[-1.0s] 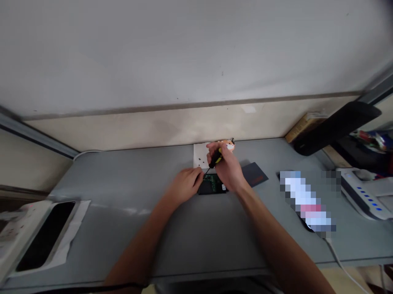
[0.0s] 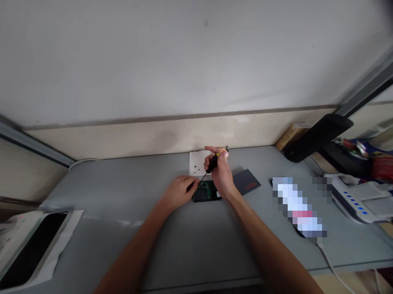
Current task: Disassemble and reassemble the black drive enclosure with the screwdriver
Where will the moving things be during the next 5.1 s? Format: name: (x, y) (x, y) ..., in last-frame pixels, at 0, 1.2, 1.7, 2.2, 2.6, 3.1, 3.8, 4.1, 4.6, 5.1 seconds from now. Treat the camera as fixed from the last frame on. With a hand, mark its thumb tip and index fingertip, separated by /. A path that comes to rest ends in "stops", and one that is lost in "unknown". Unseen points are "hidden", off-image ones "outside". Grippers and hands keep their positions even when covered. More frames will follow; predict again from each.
black and yellow screwdriver: (212, 165) (251, 187) (230, 196) (240, 163) (224, 167) (228, 164) (230, 171) (226, 163) (218, 167) (222, 165)
black drive enclosure body with circuit board: (206, 191) (206, 192) (206, 192) (212, 193) (213, 191) (210, 187) (212, 186) (213, 185) (213, 185) (208, 185)
black enclosure cover with red logo: (246, 182) (240, 185) (221, 190) (212, 190) (213, 186) hidden hidden hidden hidden hidden
tiny black screw: (199, 170) (199, 170) (199, 170) (199, 170) (199, 170) (200, 169) (202, 188) hidden hidden hidden
left hand: (197, 181)/(198, 187) (195, 203)/(199, 183) (201, 204)/(202, 185) (205, 205)/(208, 181) (203, 193)/(205, 186) (205, 193)/(203, 185) (204, 189)/(202, 187) (202, 188)/(200, 192) (204, 188)/(207, 188) (199, 187)/(202, 189)
right hand: (221, 152)/(206, 156) (250, 193)/(234, 176) (230, 201)/(212, 183) (252, 145)/(235, 155) (231, 155)/(221, 165) (239, 151)/(226, 163) (236, 153)/(227, 170) (237, 153)/(225, 163) (223, 161)/(215, 167) (232, 155)/(222, 163)

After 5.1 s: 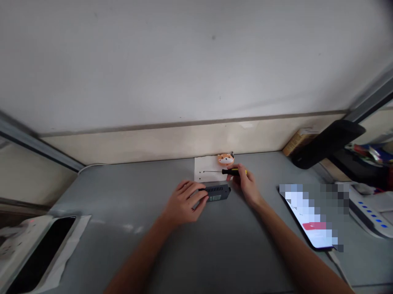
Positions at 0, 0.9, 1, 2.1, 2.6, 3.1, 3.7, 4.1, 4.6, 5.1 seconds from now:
black and yellow screwdriver: (228, 171) (249, 174) (249, 175) (222, 176) (244, 170) (252, 172) (242, 180) (237, 181) (227, 175) (229, 173)
black drive enclosure body with circuit board: (215, 193) (218, 191) (218, 192) (216, 194) (215, 194) (220, 200) (219, 192) (219, 193) (217, 192) (214, 192)
tiny black screw: (204, 171) (226, 189) (226, 190) hidden hidden hidden hidden hidden hidden hidden
tiny black screw: (200, 171) (200, 171) (200, 171) (200, 171) (215, 173) (223, 181) (208, 185) hidden hidden hidden
left hand: (205, 195)/(208, 196) (218, 193)/(223, 193) (218, 193)/(223, 193) (206, 197)/(214, 191) (203, 188)/(205, 188) (212, 214)/(213, 196) (202, 186)/(207, 189) (200, 194)/(209, 189) (207, 199)/(210, 193) (202, 196)/(204, 192)
right hand: (238, 162)/(228, 169) (252, 159)/(250, 171) (252, 159)/(249, 171) (229, 172)/(217, 175) (255, 157)/(243, 167) (262, 157)/(252, 168) (252, 170)/(243, 178) (245, 171)/(237, 180) (236, 164)/(227, 174) (237, 164)/(224, 173)

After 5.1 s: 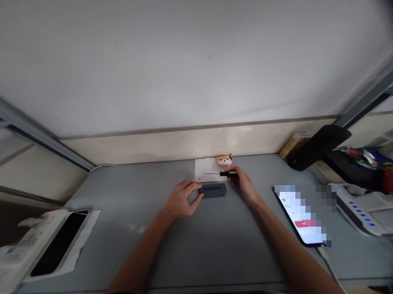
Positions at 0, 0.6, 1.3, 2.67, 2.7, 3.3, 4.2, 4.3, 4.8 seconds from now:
black and yellow screwdriver: (226, 173) (238, 172) (249, 175) (248, 175) (248, 175) (249, 174) (257, 171) (257, 174) (247, 206)
black drive enclosure body with circuit board: (212, 190) (213, 192) (219, 190) (220, 190) (220, 190) (219, 190) (215, 189) (215, 191) (214, 193)
tiny black screw: (200, 179) (210, 172) (222, 182) hidden hidden hidden hidden hidden hidden
left hand: (200, 193)/(203, 190) (203, 190)/(210, 187) (215, 192)/(221, 185) (214, 192)/(222, 184) (214, 192)/(222, 184) (213, 194)/(224, 185) (199, 193)/(206, 188) (202, 194)/(205, 188) (203, 186)/(205, 182)
right hand: (232, 164)/(222, 173) (246, 163)/(238, 170) (254, 163)/(253, 171) (254, 163)/(252, 171) (254, 163)/(252, 171) (256, 162)/(255, 170) (267, 160)/(262, 169) (269, 159)/(263, 170) (251, 190)/(245, 208)

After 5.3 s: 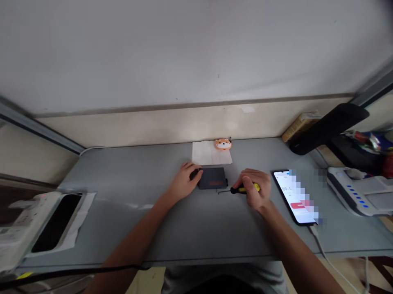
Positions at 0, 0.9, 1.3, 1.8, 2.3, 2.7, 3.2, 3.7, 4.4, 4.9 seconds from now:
black and yellow screwdriver: (238, 190) (226, 194) (223, 195) (239, 187) (237, 187) (236, 187) (235, 188) (242, 182) (249, 173) (253, 171)
left hand: (201, 170)/(203, 171) (198, 172)/(203, 172) (198, 178)/(205, 177) (211, 195)/(212, 190) (215, 196)/(213, 194) (215, 198)/(211, 195) (216, 199)/(209, 195) (213, 188)/(212, 191) (201, 158)/(202, 159) (206, 183)/(211, 170)
right hand: (244, 175)/(237, 193) (228, 185)/(221, 197) (225, 187)/(218, 198) (246, 171)/(236, 190) (247, 168)/(235, 188) (240, 169)/(234, 189) (241, 172)/(233, 190) (254, 165)/(241, 182) (262, 160)/(248, 170) (268, 158)/(252, 168)

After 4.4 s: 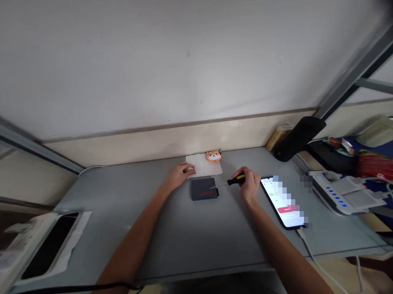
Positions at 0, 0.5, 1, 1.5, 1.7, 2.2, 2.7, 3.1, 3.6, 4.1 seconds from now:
black and yellow screwdriver: (234, 180) (238, 178) (223, 184) (221, 193) (222, 193) (230, 187) (234, 180) (237, 179) (242, 178) (228, 190)
black drive enclosure body with circuit board: (204, 191) (204, 194) (195, 197) (196, 198) (196, 198) (200, 197) (195, 197) (195, 197) (201, 199) (206, 199)
black enclosure cover with red logo: (204, 189) (204, 192) (196, 195) (196, 196) (197, 196) (201, 193) (195, 195) (195, 195) (201, 197) (206, 197)
left hand: (194, 170)/(194, 171) (198, 194)/(202, 181) (192, 180)/(198, 176) (194, 184)/(200, 182) (194, 184)/(200, 183) (208, 201)/(209, 202) (191, 170)/(191, 173) (190, 166)/(191, 169) (199, 197)/(198, 181) (197, 209)/(200, 189)
right hand: (244, 168)/(234, 178) (249, 166)/(237, 176) (229, 173)/(221, 186) (224, 176)/(219, 195) (226, 177)/(220, 195) (238, 170)/(228, 185) (242, 167)/(233, 178) (247, 165)/(236, 176) (254, 167)/(241, 176) (234, 177)/(228, 193)

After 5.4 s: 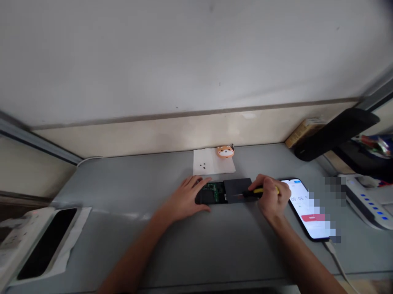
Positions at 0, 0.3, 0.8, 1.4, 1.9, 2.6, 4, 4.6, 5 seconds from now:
black and yellow screwdriver: (252, 194) (253, 193) (255, 197) (252, 189) (233, 194) (228, 189) (222, 179) stops
black enclosure cover with red logo: (239, 190) (242, 190) (254, 187) stops
left hand: (210, 209)/(212, 180) (207, 206)/(212, 181) (220, 201)/(221, 182) (208, 188)/(211, 179) (197, 186)/(202, 189) (200, 187)/(204, 189) (197, 187)/(203, 190) stops
right hand: (264, 178)/(249, 193) (267, 178)/(250, 194) (264, 181)/(252, 201) (271, 180)/(248, 191) (235, 183)/(226, 194) (231, 179)/(224, 190) (221, 169)/(219, 185) stops

